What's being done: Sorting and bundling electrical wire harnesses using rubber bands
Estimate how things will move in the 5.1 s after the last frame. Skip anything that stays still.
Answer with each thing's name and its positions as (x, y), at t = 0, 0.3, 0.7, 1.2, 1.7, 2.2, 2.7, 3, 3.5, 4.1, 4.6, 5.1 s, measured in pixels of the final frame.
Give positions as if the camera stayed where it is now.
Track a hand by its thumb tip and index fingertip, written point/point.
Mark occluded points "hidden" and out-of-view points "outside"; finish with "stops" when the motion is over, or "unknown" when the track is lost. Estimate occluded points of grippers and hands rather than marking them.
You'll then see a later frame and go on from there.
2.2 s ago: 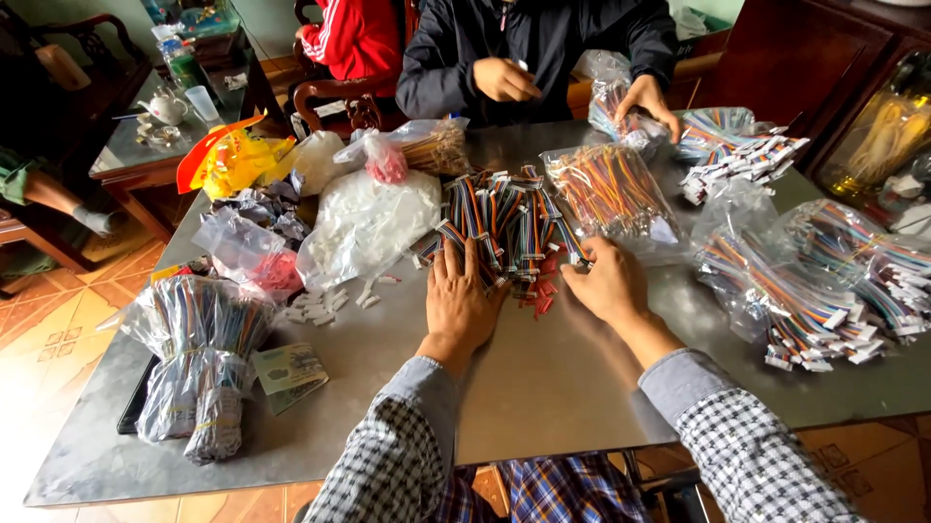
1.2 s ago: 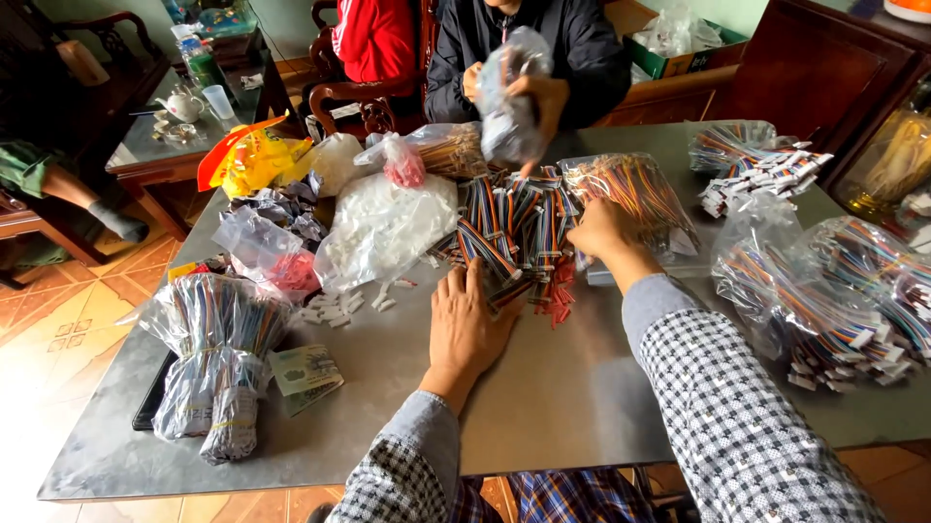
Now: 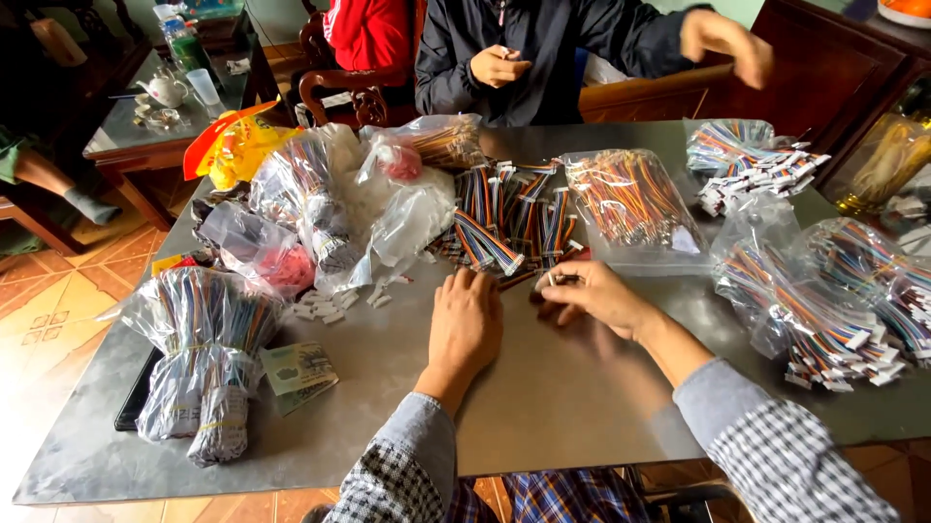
small red plastic clips: (560, 276) (562, 254) (556, 248) (600, 275) stops
left hand: (499, 296)/(494, 293) (523, 317)/(517, 287) (499, 302)/(487, 304) (517, 374)/(504, 328) (491, 348)/(486, 341) (448, 306)/(412, 264) (468, 319)/(425, 274) (460, 418)/(415, 341) (261, 399)/(165, 352) (299, 298)/(249, 251) (399, 271)/(409, 261) (492, 335)/(455, 296)
right hand: (540, 299)/(534, 293) (536, 260)/(535, 258) (542, 218)/(545, 219) (485, 258)/(489, 254) (509, 336)/(510, 309) (559, 373)/(560, 356) (561, 373)/(560, 355) (562, 374)/(561, 356) (559, 371)/(556, 353) (557, 372)/(552, 351) stops

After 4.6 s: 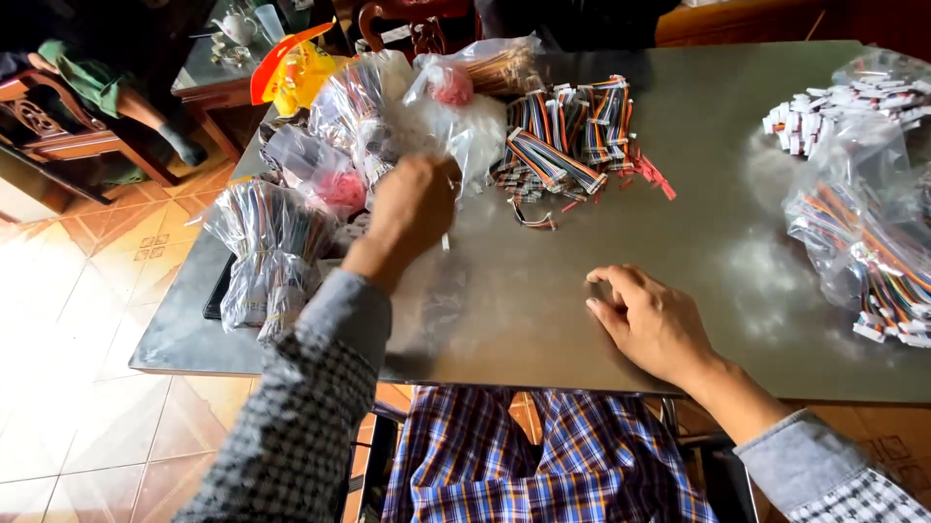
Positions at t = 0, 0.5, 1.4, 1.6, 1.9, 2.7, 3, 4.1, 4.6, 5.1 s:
clear plastic bag with wire bundle: (361, 119) (361, 119) (361, 119) (361, 119) (361, 119) (361, 119) (361, 119) (361, 119) (349, 102) (345, 86)
loose white plastic connectors: (354, 230) (354, 230) (354, 230) (354, 230) (354, 230) (442, 232) (447, 232) (466, 232) (446, 235) (446, 235)
plastic bag of white connectors: (458, 145) (431, 154) stops
left hand: (442, 197)/(453, 188) (531, 264)/(496, 224) (480, 247)/(456, 223) (478, 240)/(467, 231) (508, 225)/(478, 182) (445, 223)/(379, 216) (458, 232)/(384, 210) (509, 237)/(458, 216) (411, 131)/(360, 120) (358, 116)/(352, 115)

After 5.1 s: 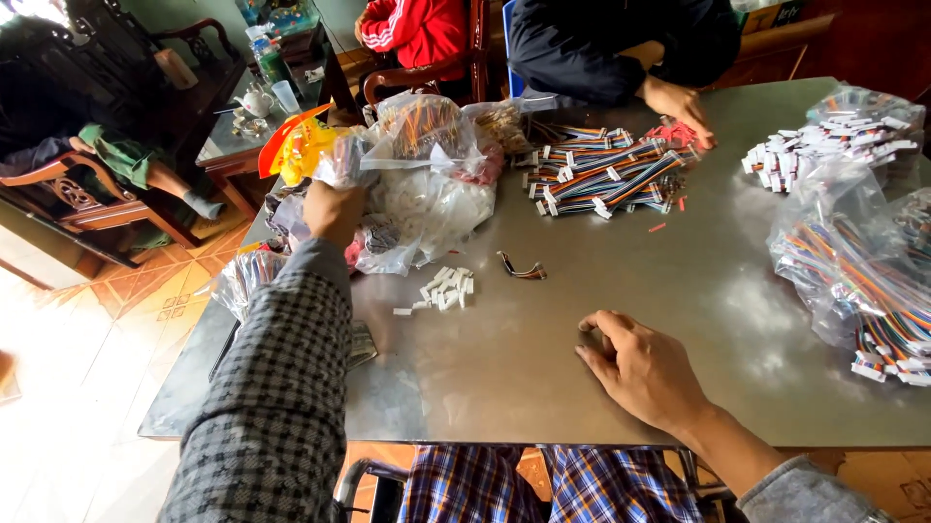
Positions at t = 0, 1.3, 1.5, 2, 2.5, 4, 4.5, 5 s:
clear plastic bag with wire bundle: (340, 163) (584, 359) (582, 368) (555, 378) (498, 364) (512, 446) (577, 504) (524, 366)
paper-wrapped bundle of colored wires: hidden (557, 350) (556, 360) (535, 374) (487, 364) (484, 441) (549, 501) (506, 361)
left hand: (353, 187)/(349, 186) (530, 430)/(530, 365) (546, 460)/(539, 381) (556, 456)/(538, 401) (517, 464)/(540, 422) outside/(513, 492) outside/(537, 502) (522, 429)/(527, 418)
right hand: (584, 354)/(589, 336) (591, 392)/(553, 360) (584, 372)/(555, 362) (590, 363)/(532, 369) (617, 364)/(618, 348) (616, 363)/(606, 367) (582, 373)/(564, 372) (538, 408)/(517, 379)

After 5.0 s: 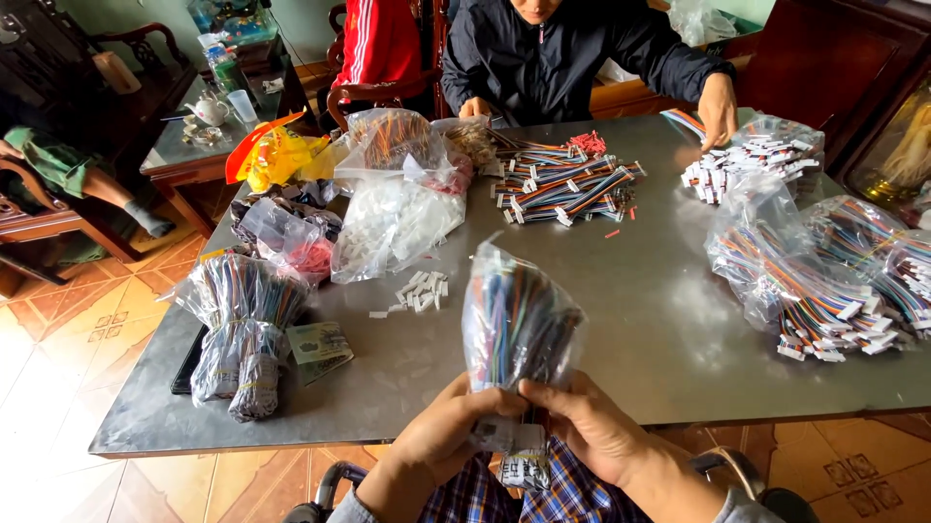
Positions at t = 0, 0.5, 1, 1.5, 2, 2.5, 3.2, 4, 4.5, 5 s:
clear plastic bag with wire bundle: (521, 341) (557, 321) (565, 312) (568, 307) (567, 306) (557, 305) (585, 287) (605, 273) (490, 316) (57, 306)
paper-wrapped bundle of colored wires: (500, 341) (533, 314) (539, 319) (545, 314) (534, 306) (509, 310) (505, 342) (457, 316) stops
left hand: (519, 401)/(522, 392) (552, 367)/(526, 340) (498, 330)/(499, 344) (555, 387)/(519, 349) (527, 366)/(506, 378) (498, 383)/(480, 320) (445, 385)/(480, 355) (480, 360)/(447, 309) (512, 389)/(459, 292) (146, 336)/(84, 313)
right hand: (534, 381)/(509, 360) (557, 330)/(537, 329) (559, 329)/(548, 324) (568, 323)/(544, 326) (582, 317)/(552, 334) (579, 293)/(542, 313) (604, 280)/(596, 285) (624, 271)/(604, 268) (542, 346)/(501, 322) (643, 335)/(619, 326)

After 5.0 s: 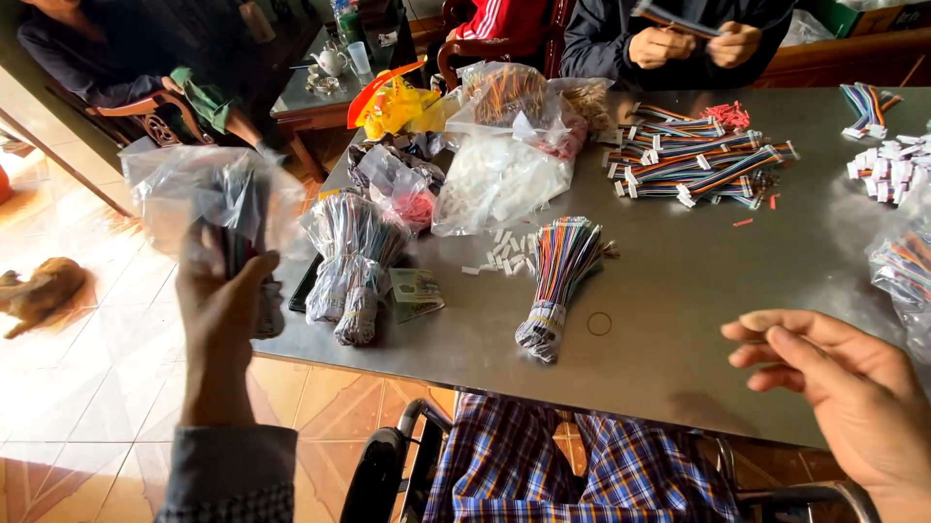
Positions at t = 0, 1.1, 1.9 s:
clear plastic bag with wire bundle: (218, 218) (269, 275) (272, 274)
rubber band: (599, 323) (609, 307) (593, 209)
left hand: (279, 256)/(235, 228) (297, 291)/(218, 299) (242, 309)/(192, 307)
right hand: (777, 342)/(746, 327) (610, 301)/(620, 309) (607, 235)/(605, 232)

